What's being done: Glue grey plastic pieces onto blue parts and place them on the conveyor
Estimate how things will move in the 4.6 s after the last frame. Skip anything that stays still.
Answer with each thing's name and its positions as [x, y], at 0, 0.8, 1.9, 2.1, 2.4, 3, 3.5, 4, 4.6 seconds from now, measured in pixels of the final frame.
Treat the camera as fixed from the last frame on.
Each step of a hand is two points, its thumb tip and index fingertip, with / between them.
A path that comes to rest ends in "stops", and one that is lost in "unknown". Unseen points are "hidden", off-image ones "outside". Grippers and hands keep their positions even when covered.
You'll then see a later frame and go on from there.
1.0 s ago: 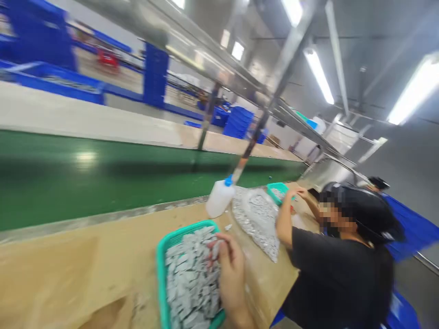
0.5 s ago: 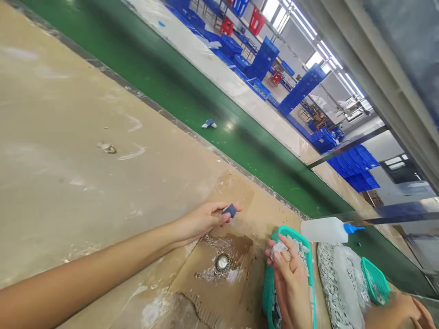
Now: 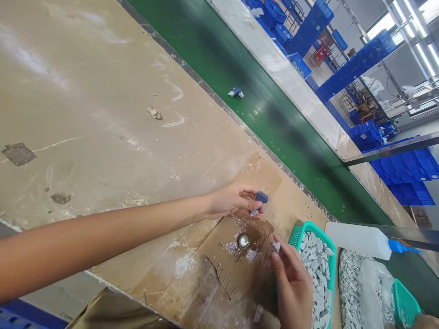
blue part with grey ends: [260, 199] [257, 198] [259, 201] [261, 200] [264, 233] [262, 242] [263, 241] [267, 232] [256, 207]
small grey plastic piece: [276, 246] [251, 242] [247, 241] [254, 242] [278, 252] [269, 245] [266, 240] [273, 222] [261, 198]
left hand: [269, 208]/[265, 204] [265, 206]/[263, 207] [263, 209]/[266, 207] [262, 210]/[266, 205] [257, 236]/[269, 238] [254, 237]/[270, 247] [260, 247]/[267, 252] [276, 231]/[275, 221] [258, 211]/[264, 196]
right hand: [273, 255]/[274, 240] [253, 258]/[253, 244] [250, 258]/[248, 244] [256, 261]/[258, 247] [280, 268]/[284, 253] [273, 261]/[274, 248] [272, 264]/[275, 246] [295, 262]/[298, 244] [341, 265]/[337, 247]

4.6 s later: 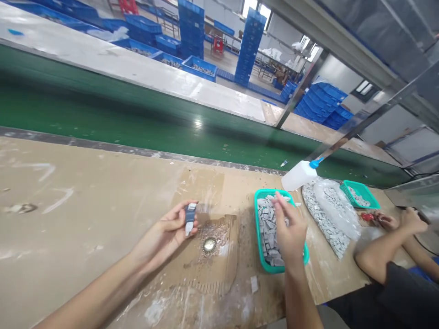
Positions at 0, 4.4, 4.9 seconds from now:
small grey plastic piece: hidden [271, 190] [244, 216]
right hand: [278, 207]/[273, 197] [269, 194]/[266, 190] [241, 222]/[236, 209]

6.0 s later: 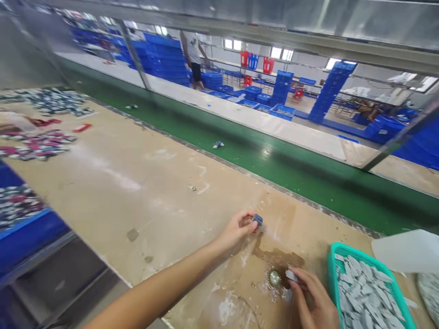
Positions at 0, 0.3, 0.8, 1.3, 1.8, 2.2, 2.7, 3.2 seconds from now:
blue part with grey ends: [257, 221] [255, 219] [260, 222] [259, 223] [265, 234] [279, 274] [276, 275] [272, 268]
small grey plastic piece: [292, 275] [292, 274] [288, 271] [276, 271] [279, 272] [290, 281] [280, 274] [274, 265]
left hand: [262, 224]/[257, 221] [261, 222]/[257, 221] [264, 226]/[261, 224] [263, 226]/[260, 224] [267, 241]/[266, 236] [279, 287]/[277, 274] [279, 285]/[278, 277] [276, 278]/[274, 274]
right hand: [292, 282]/[287, 272] [294, 283]/[293, 270] [291, 283]/[289, 271] [285, 290]/[275, 272] [288, 289]/[281, 267] [301, 297]/[295, 277] [292, 292]/[283, 270] [289, 286]/[277, 262]

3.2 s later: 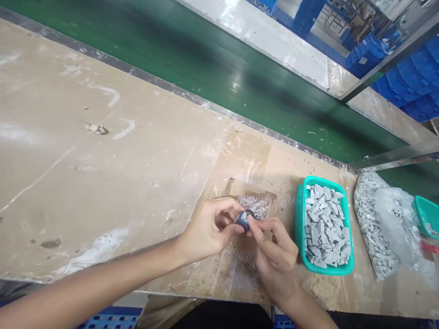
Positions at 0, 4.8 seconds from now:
left hand: [247, 226]/[244, 222] [241, 147]/[236, 142]
right hand: [261, 232]/[248, 220] [308, 212]/[307, 211]

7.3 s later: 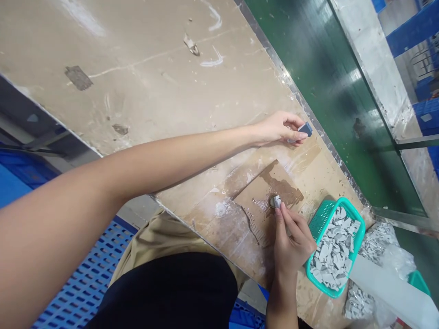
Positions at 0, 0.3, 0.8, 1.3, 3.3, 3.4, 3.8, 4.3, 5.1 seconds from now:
blue part with grey ends: [305, 131] [298, 168] [277, 210] [273, 208] hidden [288, 84] [287, 80] [285, 74] [285, 74]
small grey plastic piece: [277, 201] [300, 211] [323, 224] [321, 219] hidden [369, 113] hidden hidden hidden
blue part with grey ends: hidden hidden [410, 196] [410, 196] [410, 196] [410, 196] [410, 196] [412, 181] outside
left hand: [308, 139]/[305, 135] [308, 175]/[311, 170] [310, 231]/[317, 220] [310, 225]/[307, 219] unknown
right hand: [279, 212]/[281, 203] [300, 221]/[308, 211] [325, 236]/[339, 231] [322, 234]/[336, 225] [313, 229]/[318, 229] [332, 237]/[335, 237] outside [319, 237]/[322, 233] [378, 255]/[365, 230]

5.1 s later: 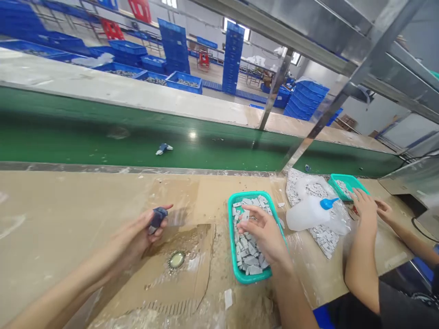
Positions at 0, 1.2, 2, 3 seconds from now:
blue part with grey ends: [158, 218] [82, 249] [89, 250] [126, 250]
small grey plastic piece: [244, 216] [173, 267] [178, 258] [176, 254]
left hand: [160, 209]/[171, 209] [143, 236]/[154, 233] [140, 237]/[151, 233] [156, 253]/[158, 243]
right hand: [241, 222]/[241, 208] [166, 283]/[172, 260] [182, 266]/[179, 257] [186, 263]/[170, 255]

